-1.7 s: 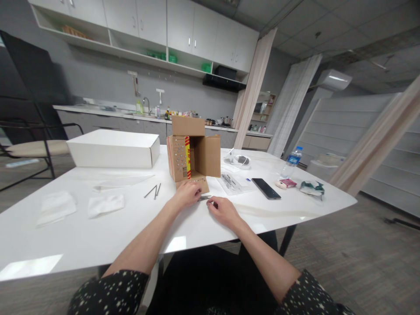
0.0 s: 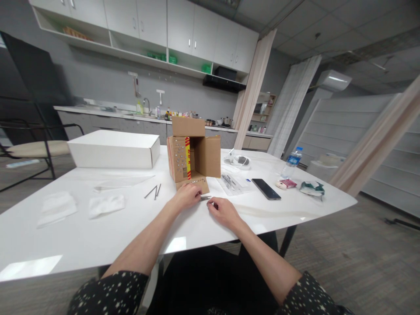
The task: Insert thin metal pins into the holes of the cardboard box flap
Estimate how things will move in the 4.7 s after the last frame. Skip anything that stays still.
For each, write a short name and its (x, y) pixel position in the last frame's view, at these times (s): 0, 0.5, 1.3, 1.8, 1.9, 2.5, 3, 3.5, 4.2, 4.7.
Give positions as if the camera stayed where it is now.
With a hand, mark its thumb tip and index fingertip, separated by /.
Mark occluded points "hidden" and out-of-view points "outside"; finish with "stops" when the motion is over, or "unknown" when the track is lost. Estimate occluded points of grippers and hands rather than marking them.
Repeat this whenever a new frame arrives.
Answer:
left hand: (198, 194)/(200, 197) (198, 195)/(200, 197) (199, 196)/(199, 198) (198, 196)/(200, 198) (198, 194)/(200, 196) (195, 187)/(198, 185) (200, 191)/(205, 188) (196, 185)/(199, 186) (193, 183)/(196, 183) (195, 183)/(197, 182)

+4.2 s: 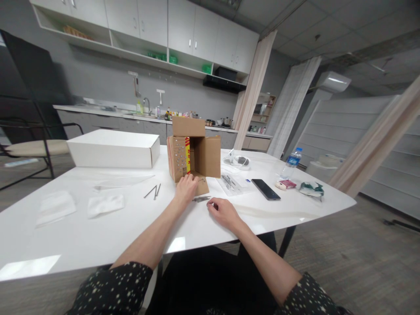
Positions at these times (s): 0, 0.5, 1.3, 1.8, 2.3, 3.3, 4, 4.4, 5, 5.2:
left hand: (192, 183)/(196, 183) (195, 183)/(196, 182) (199, 181)/(199, 181) (204, 191)/(206, 192) (205, 193)/(206, 193) (189, 173)/(191, 166) (192, 177)/(194, 170) (190, 175)/(191, 167) stops

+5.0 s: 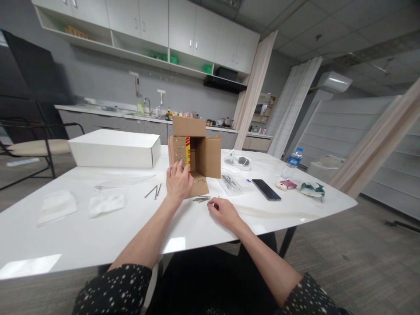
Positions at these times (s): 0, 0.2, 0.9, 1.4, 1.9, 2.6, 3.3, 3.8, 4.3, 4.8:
left hand: (190, 175)/(190, 166) (189, 174)/(190, 167) (188, 174)/(188, 165) (189, 174)/(188, 166) (188, 174)/(188, 167) (190, 176)/(191, 172) (190, 177)/(192, 175) (192, 186)/(194, 185) (193, 185)/(194, 184) (199, 196)/(198, 198)

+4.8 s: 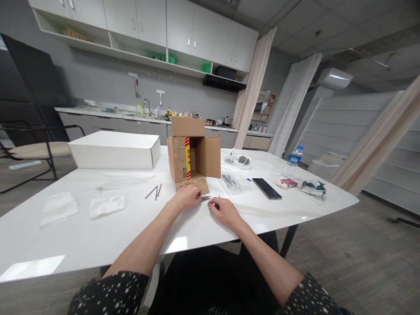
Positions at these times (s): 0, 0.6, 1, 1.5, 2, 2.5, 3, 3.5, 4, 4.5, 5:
left hand: (199, 196)/(199, 198) (205, 199)/(201, 199) (203, 198)/(201, 199) (201, 189)/(201, 188) (193, 183)/(194, 182) (189, 182)/(193, 181) (189, 182)/(192, 182) (191, 183)/(193, 182) (192, 184)/(193, 183) (196, 185)/(201, 183) (193, 184)/(196, 184)

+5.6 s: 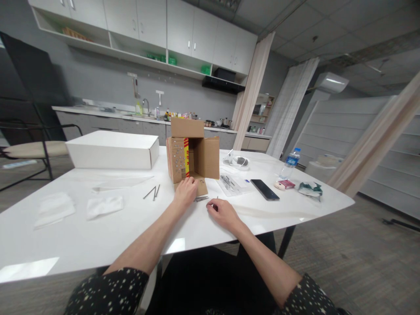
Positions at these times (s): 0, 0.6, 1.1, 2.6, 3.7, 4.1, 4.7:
left hand: (192, 187)/(197, 186) (193, 184)/(196, 183) (192, 183)/(194, 182) (201, 192)/(202, 195) (200, 195)/(201, 198) stops

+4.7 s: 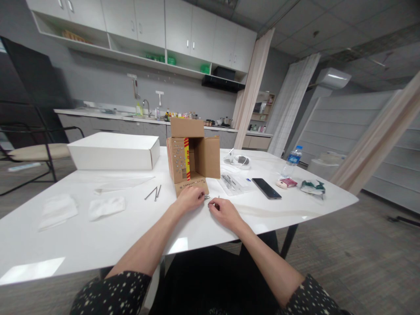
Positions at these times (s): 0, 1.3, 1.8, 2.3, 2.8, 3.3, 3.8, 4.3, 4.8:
left hand: (202, 196)/(202, 199) (207, 193)/(204, 198) (207, 193)/(204, 197) (204, 195)/(205, 191) (206, 194)/(203, 195) (206, 191)/(204, 188) (208, 194)/(208, 190) (212, 195)/(210, 198) (210, 192)/(207, 198)
right hand: (212, 206)/(208, 208) (211, 206)/(208, 208) (212, 206)/(208, 208) (212, 206)/(208, 208) (212, 208)/(208, 209) (212, 206)/(208, 205) (212, 207)/(207, 200) (213, 206)/(208, 202) (212, 207)/(206, 199)

